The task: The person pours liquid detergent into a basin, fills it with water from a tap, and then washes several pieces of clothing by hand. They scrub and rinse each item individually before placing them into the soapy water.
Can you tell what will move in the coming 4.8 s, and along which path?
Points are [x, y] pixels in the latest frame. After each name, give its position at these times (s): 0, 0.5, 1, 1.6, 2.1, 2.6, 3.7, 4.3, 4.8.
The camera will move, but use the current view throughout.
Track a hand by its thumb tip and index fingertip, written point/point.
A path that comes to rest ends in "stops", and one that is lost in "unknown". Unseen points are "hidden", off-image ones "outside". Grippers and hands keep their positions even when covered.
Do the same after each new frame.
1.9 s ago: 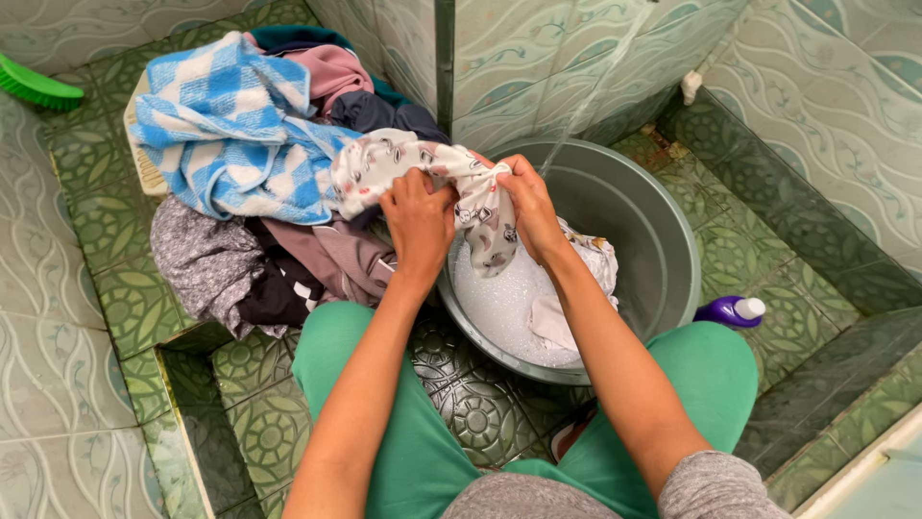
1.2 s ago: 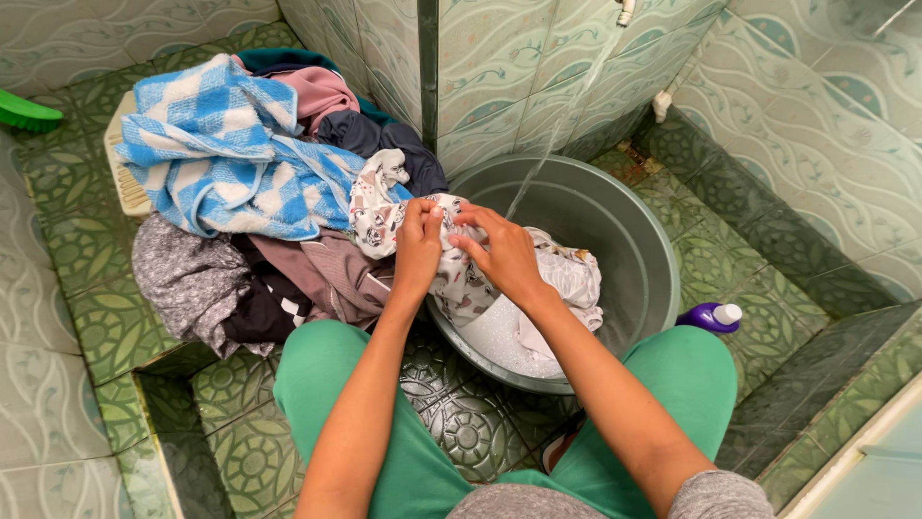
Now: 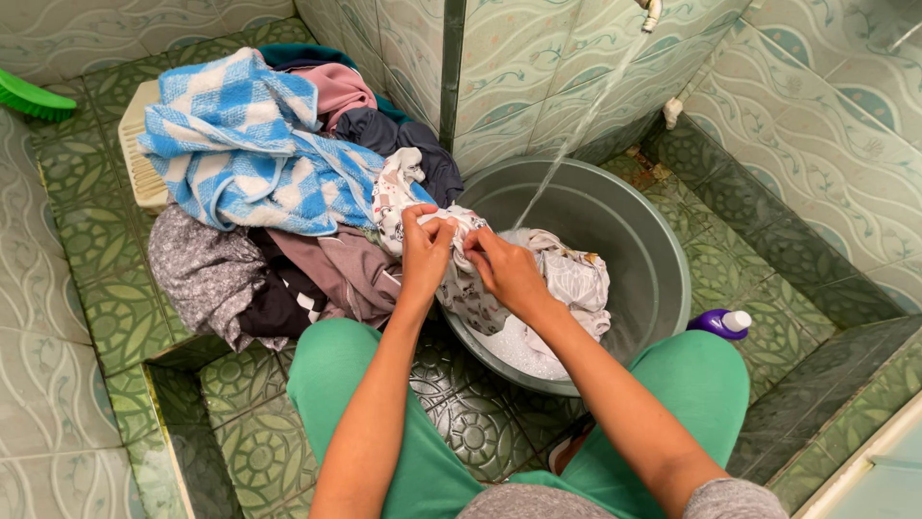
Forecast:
white cartoon-print garment: [452, 248] [446, 244] [442, 228] [460, 243] [478, 240] [505, 224] [600, 278] stops
blue and white checkered towel: [252, 144] [252, 144] [252, 144] [252, 144] [252, 144] [252, 144] [274, 153] [439, 218] [521, 299]
left hand: [450, 222]/[434, 210] [432, 222]/[415, 214] [482, 242]/[470, 241] [452, 222]/[450, 236] [480, 258]/[467, 226] [449, 237]/[449, 216] [373, 230]/[360, 199] [449, 237]/[438, 225] [410, 224]/[407, 214]
right hand: [468, 256]/[471, 245] [482, 236]/[480, 230] [517, 202]/[520, 197] [470, 251]/[471, 240] [504, 227]/[502, 232] [556, 229]/[580, 192] [439, 224]/[426, 200] [493, 263]/[499, 197] [529, 309]/[520, 280]

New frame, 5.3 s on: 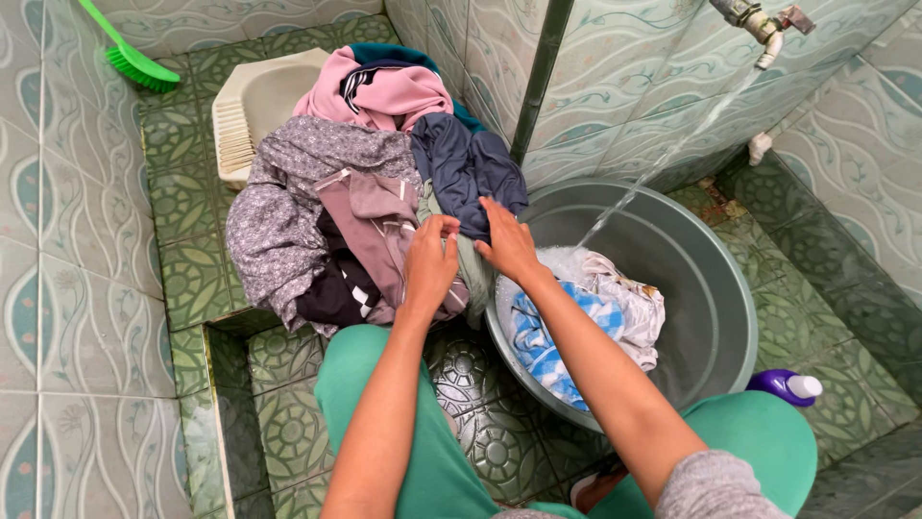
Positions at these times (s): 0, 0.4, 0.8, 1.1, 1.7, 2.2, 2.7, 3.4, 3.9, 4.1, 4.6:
navy blue garment: [468, 170] [477, 182] [511, 191] [535, 213] [596, 257] [568, 244] [505, 248] [554, 249] [532, 244] [561, 242] [536, 257]
left hand: [452, 236]/[452, 226] [500, 251]/[479, 187] [521, 255]/[522, 201] [485, 222]/[493, 203] [460, 177]/[463, 169] [519, 291]/[514, 278] [518, 302]/[519, 286] [489, 216]/[494, 192] [492, 192]/[475, 179] [507, 205]/[497, 197] [559, 252]/[553, 255]
right hand: [476, 241]/[483, 198] [517, 217]/[519, 211] [552, 218]/[546, 215] [577, 251]/[585, 212] [675, 249]/[695, 229] [710, 234]/[720, 231] [502, 246]/[506, 211] [561, 198]/[579, 171] [550, 224]/[552, 222] [590, 215]/[593, 214] [591, 269]/[589, 248]

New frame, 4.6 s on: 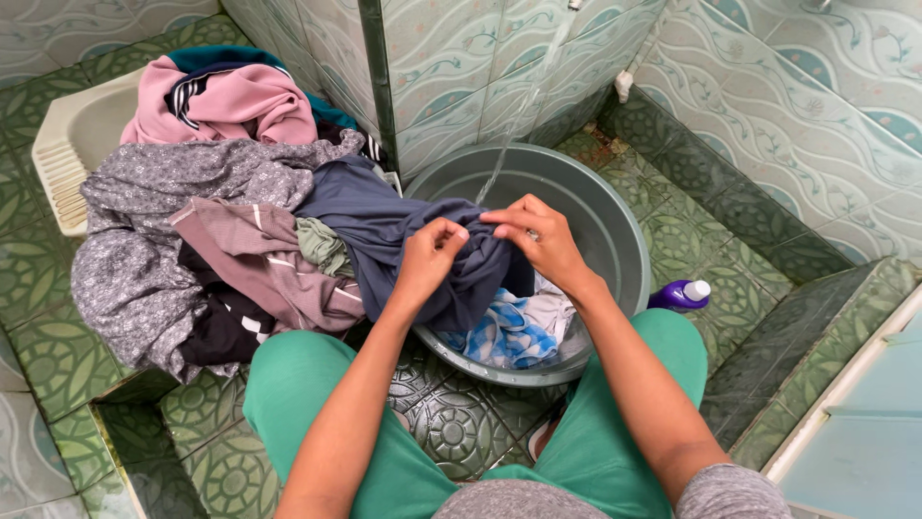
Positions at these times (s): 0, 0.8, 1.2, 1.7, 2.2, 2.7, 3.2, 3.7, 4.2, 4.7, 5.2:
navy blue garment: [418, 245] [419, 246] [420, 247] [411, 238] [410, 243] [405, 251] [401, 240] [490, 234] [488, 279] stops
mauve garment with white trim: [267, 259] [267, 259] [267, 259] [267, 259] [267, 259] [267, 259] [267, 259] [267, 259] [256, 251] [339, 235] [445, 236]
left hand: [465, 231]/[462, 234] [422, 213]/[423, 221] [391, 207]/[388, 214] [471, 241]/[459, 232] [444, 217]/[451, 221] [332, 214]/[333, 203] [339, 218]/[339, 207] [381, 237]/[368, 208] [348, 215]/[322, 200] [391, 215]/[381, 186] [430, 258]/[405, 212]
right hand: [496, 241]/[490, 222] [458, 270]/[454, 261] [464, 257]/[468, 247] [514, 211]/[508, 220] [469, 260]/[478, 205] [479, 240]/[481, 206] [428, 218]/[422, 195] [578, 204]/[582, 181] [379, 269]/[370, 226] [402, 254]/[401, 209] [500, 223]/[494, 208]

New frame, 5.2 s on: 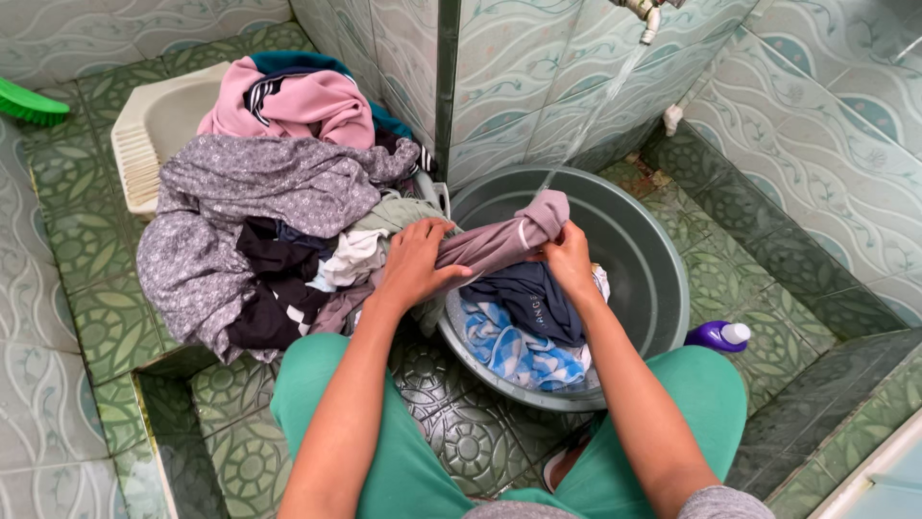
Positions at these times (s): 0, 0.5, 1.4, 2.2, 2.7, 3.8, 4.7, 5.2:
mauve garment with white trim: [490, 245] [464, 308] [437, 291] stops
sage green printed shirt: [401, 218] [438, 221] [560, 201] [530, 214] [519, 262] [545, 274] [544, 275] [546, 262]
small white garment: [354, 257] [354, 257] [354, 257] [435, 270] [438, 254] [442, 245] [410, 230] [411, 229]
left hand: [471, 266]/[450, 218] [423, 216]/[433, 200] [413, 208]/[426, 184] [420, 297]/[420, 241] [409, 271]/[408, 242] [426, 276]/[442, 231] [393, 230]/[392, 206] [389, 231]/[390, 212]
right hand: [540, 239]/[535, 223] [525, 320]/[519, 301] [690, 185]/[697, 165] [668, 176]/[664, 159] [465, 236]/[466, 187] [483, 242]/[492, 195] [586, 236]/[600, 212] [465, 229]/[470, 220]

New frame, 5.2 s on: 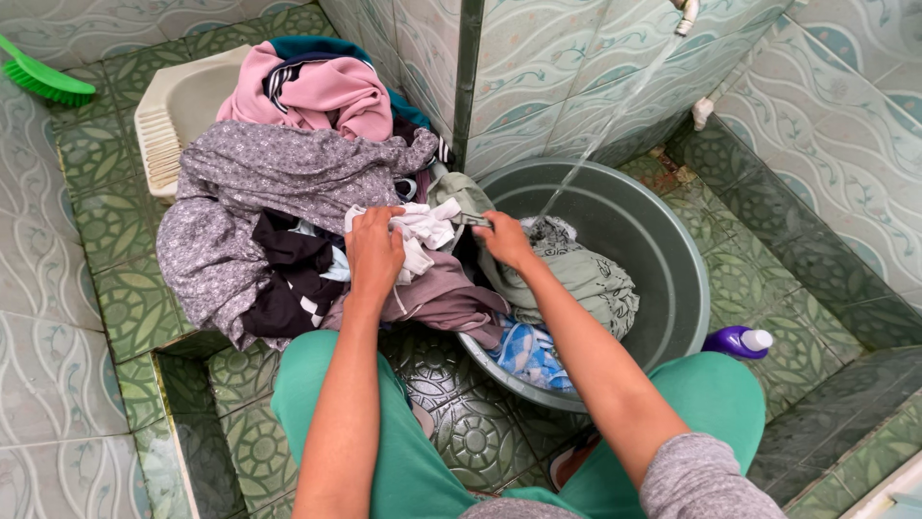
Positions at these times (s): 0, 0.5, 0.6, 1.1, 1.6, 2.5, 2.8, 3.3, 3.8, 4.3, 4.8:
sage green printed shirt: [562, 271] [564, 288] [615, 338] stops
small white garment: [422, 231] [420, 234] [420, 245] [495, 243] [499, 259] [490, 256] [497, 256] [498, 250] [545, 265] [528, 239] [485, 259]
left hand: [400, 232]/[401, 212] [409, 238]/[399, 224] [410, 221]/[399, 212] [467, 229]/[447, 198] [479, 230]/[487, 225] [478, 223]/[491, 235] [473, 228]/[482, 233] [414, 205]/[427, 212] [521, 273]/[509, 265] [445, 221]/[454, 226] [481, 230]/[466, 211]
right hand: [477, 228]/[482, 218] [569, 261]/[581, 235] [526, 264]/[533, 242] [506, 219]/[501, 217] [522, 243]/[518, 235] [501, 268]/[498, 253] [493, 263]/[492, 239] [557, 220]/[583, 222] [541, 239]/[548, 203] [622, 208]/[625, 196] [512, 262]/[505, 255]

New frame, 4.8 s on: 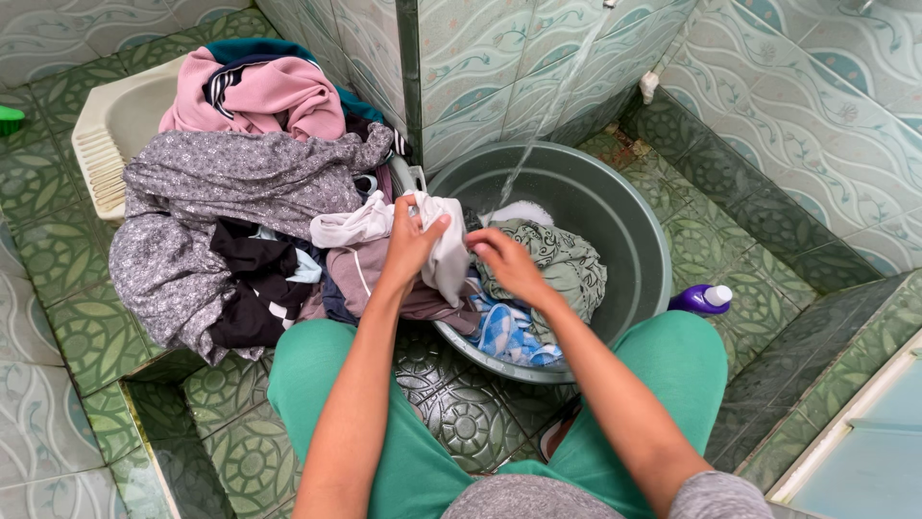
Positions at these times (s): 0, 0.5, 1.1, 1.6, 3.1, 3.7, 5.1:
small white garment: [444, 242] [438, 240] [453, 243] [514, 216] [542, 224] stops
small white garment: [353, 223] [353, 223] [353, 223] [379, 215] [443, 246] [484, 262] [448, 277]
left hand: [444, 218]/[427, 202] [384, 207]/[378, 206] [436, 221]/[445, 228] [380, 229]/[376, 221] [441, 232]/[444, 218] [478, 244]/[467, 243] [443, 236]/[447, 208]
right hand: [477, 247]/[470, 241] [504, 223]/[507, 210] [484, 230]/[480, 217] [512, 221]/[511, 194] [464, 246]/[463, 236] [508, 215]/[501, 226] [488, 228]/[490, 220]

